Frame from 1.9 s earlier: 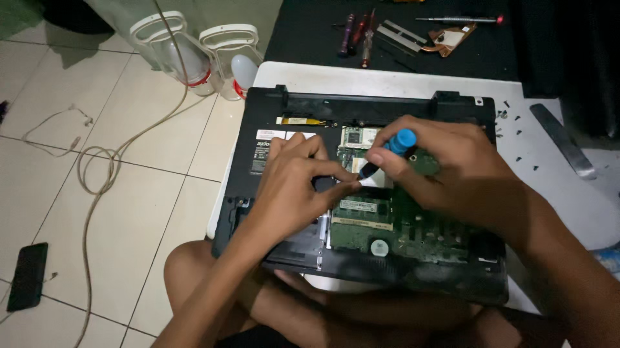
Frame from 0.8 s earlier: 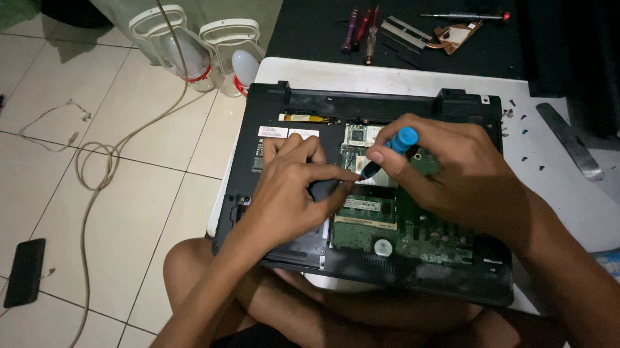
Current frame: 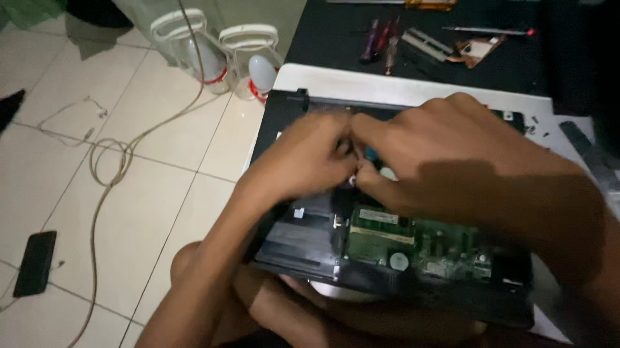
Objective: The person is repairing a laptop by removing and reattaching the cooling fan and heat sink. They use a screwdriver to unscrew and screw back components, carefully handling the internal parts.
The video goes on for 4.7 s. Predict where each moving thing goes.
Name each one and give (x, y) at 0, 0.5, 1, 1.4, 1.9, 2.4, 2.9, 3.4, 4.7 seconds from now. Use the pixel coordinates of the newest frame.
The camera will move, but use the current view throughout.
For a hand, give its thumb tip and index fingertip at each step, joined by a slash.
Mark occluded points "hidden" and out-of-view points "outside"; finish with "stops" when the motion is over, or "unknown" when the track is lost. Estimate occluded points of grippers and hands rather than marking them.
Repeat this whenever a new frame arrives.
blue and black screwdriver: (371, 157) (397, 162) (391, 156) (396, 159) (387, 158) (396, 161) (392, 162) (388, 156) (391, 155)
left hand: (343, 157)/(355, 159) (399, 137)/(421, 120) (375, 150)/(427, 122) (388, 165)/(417, 116) (384, 151)/(416, 132) (385, 174)/(420, 128) (367, 170)/(385, 155) (378, 184)/(402, 104) (372, 182)/(370, 167)
right hand: (363, 170)/(374, 152) (389, 160)/(380, 143) (363, 159)/(376, 158) (369, 166)/(382, 176) (352, 163)/(388, 165) (371, 168)/(380, 162) (368, 169)/(384, 177) (356, 178)/(364, 142) (361, 167)/(380, 167)

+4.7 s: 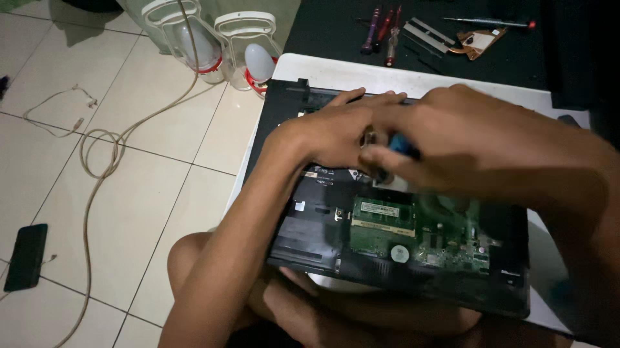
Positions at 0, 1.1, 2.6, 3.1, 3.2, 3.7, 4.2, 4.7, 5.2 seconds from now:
blue and black screwdriver: (396, 150) (402, 154) (408, 150) (470, 123) (470, 123) (468, 138) (466, 127) (575, 76) (567, 117)
left hand: (374, 176)/(372, 161) (375, 179)/(410, 115) (377, 163)/(404, 119) (397, 190)/(415, 169) (394, 192)/(414, 169) (390, 197)/(413, 168) (385, 162)/(415, 168) (401, 148)/(395, 147) (420, 136)/(409, 133)
right hand: (366, 161)/(385, 161) (380, 159)/(394, 144) (392, 169)/(394, 179) (435, 146)/(444, 151) (437, 147)/(443, 148) (449, 167)/(444, 161) (434, 138)/(445, 148) (560, 99)/(535, 100) (555, 142)/(557, 152)

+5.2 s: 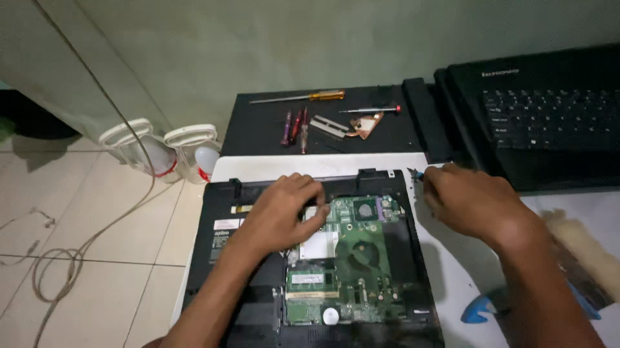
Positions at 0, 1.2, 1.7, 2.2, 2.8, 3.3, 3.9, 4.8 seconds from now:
blue and black screwdriver: (419, 177) (429, 200) stops
copper heat sink with silver fins: (347, 128) (350, 119) (389, 136) (402, 132) (402, 149) (396, 180) (389, 222) (383, 223)
left hand: (327, 208)/(319, 207) (318, 194)/(313, 196) (322, 193)/(316, 197) (324, 197)/(317, 203) (358, 178)/(358, 177) (344, 188)/(348, 187) (344, 211)/(352, 208) (348, 213)/(352, 211)
right hand: (429, 192)/(438, 198) (350, 127)/(352, 110) (398, 135)/(388, 122) (427, 120)/(403, 116) (428, 141)/(395, 132) (422, 153)/(407, 170) (395, 242)/(404, 216) (393, 240)/(397, 231)

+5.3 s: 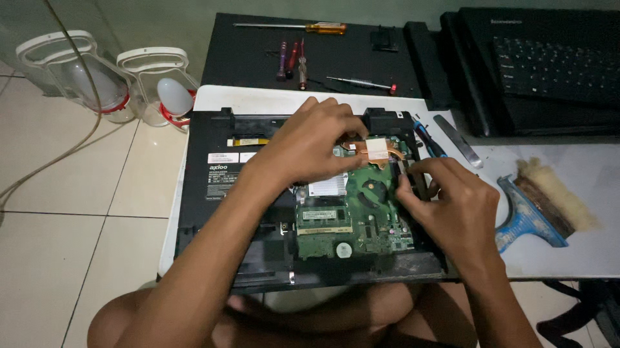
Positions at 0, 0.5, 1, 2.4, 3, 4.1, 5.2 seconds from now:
copper heat sink with silver fins: (395, 162) (395, 163) (396, 162) (409, 164) (393, 167) (390, 174) (375, 159)
left hand: (365, 163)/(363, 141) (367, 160)/(358, 152) (370, 162)/(360, 147) (386, 165)/(385, 143) (373, 165)/(382, 132) (374, 154)/(385, 128) (343, 107)/(352, 105)
right hand: (403, 175)/(412, 173) (405, 187)/(412, 168) (404, 182)/(410, 169) (419, 205)/(441, 188) (397, 207)/(416, 182) (400, 221)/(403, 184) (369, 185)/(376, 160)

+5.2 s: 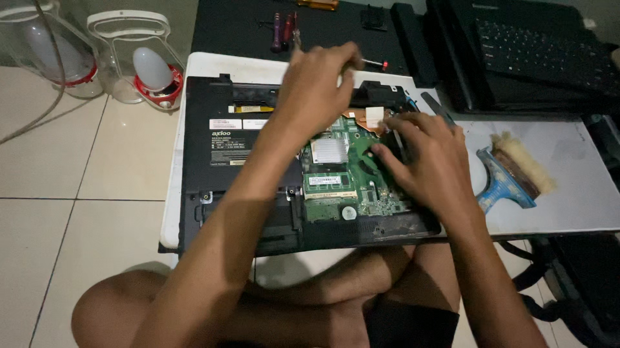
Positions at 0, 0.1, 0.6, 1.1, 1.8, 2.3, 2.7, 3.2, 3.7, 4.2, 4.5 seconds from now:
blue and black screwdriver: (411, 102) (411, 102) (411, 102) (411, 102) (411, 102) (411, 102) (411, 102) (411, 102) (411, 102) (441, 107) (469, 43)
copper heat sink with silver fins: (382, 124) (380, 122) (380, 121) (377, 121) (379, 122) (389, 135) (381, 124) (388, 128) (398, 136) stops
left hand: (354, 71)/(362, 70) (347, 94)/(346, 102) (342, 105)/(349, 105) (342, 107)/(345, 107) (344, 107)/(344, 107) (344, 107)/(344, 109) (343, 103)/(349, 103) (342, 113)/(342, 114) (394, 132)/(392, 110) (370, 95)/(383, 69) (350, 88)/(338, 95)
right hand: (376, 149)/(382, 125) (376, 143)/(382, 122) (381, 128)/(388, 129) (380, 140)/(382, 128) (384, 138)/(381, 129) (394, 135)/(383, 128) (388, 141)/(385, 131) (393, 141)/(390, 134) (458, 160)/(457, 138) (452, 115)/(455, 111) (517, 33)/(489, 36)

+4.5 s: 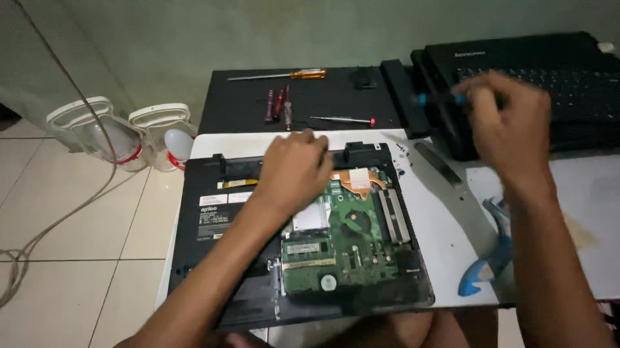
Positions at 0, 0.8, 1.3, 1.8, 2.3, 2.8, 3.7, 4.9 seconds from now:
blue and black screwdriver: (441, 100) (419, 103) (399, 123) (397, 124) (399, 128) (395, 152) (392, 130) (391, 137)
left hand: (327, 154)/(319, 160) (362, 189)/(361, 170) (362, 193)/(355, 179) (356, 183)/(351, 176) (352, 183)/(350, 184) (350, 176)/(358, 174) (335, 159)/(342, 156) (347, 180)/(355, 171)
right hand: (481, 89)/(456, 93) (405, 100)/(405, 109) (385, 124)/(385, 132) (388, 127)/(386, 134) (385, 140)/(386, 139) (396, 164)/(385, 169) (392, 129)/(392, 123) (386, 134)/(377, 117)

